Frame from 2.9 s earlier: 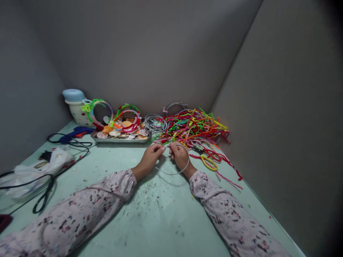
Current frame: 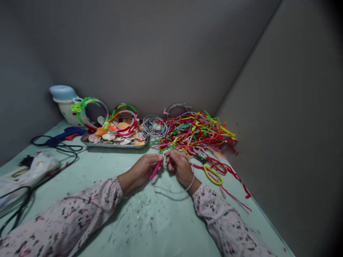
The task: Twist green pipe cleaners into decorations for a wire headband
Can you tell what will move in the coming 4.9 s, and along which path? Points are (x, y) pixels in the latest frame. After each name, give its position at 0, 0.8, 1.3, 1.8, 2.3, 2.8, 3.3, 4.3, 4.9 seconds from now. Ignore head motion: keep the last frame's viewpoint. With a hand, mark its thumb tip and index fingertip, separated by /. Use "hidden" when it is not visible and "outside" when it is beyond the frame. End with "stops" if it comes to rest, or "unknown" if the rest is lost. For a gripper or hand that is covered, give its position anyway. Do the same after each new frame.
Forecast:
thin silver wire headband: (193, 173) (192, 171) (191, 169) (187, 169) (187, 170) (187, 171) stops
pink pipe cleaner: (156, 170) (156, 168) (160, 157) (158, 155) (159, 156) (160, 157) (159, 157) (161, 159) (158, 161)
left hand: (164, 160)/(164, 163) (164, 159)/(163, 162) (163, 158)/(160, 153) (161, 157)/(161, 154) (160, 157)/(162, 157) (161, 157)/(162, 158) (161, 157)/(162, 158) (163, 159)/(163, 162) (161, 162)/(161, 161)

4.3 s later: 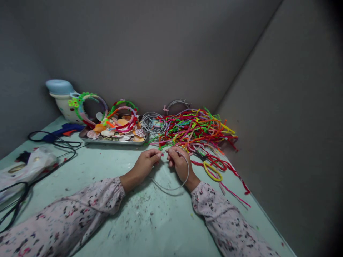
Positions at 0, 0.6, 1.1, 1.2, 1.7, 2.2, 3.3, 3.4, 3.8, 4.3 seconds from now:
pink pipe cleaner: (161, 155) (158, 157) (158, 156) (158, 156) (157, 154) (161, 152) (157, 158) (156, 159) (154, 163) (153, 164)

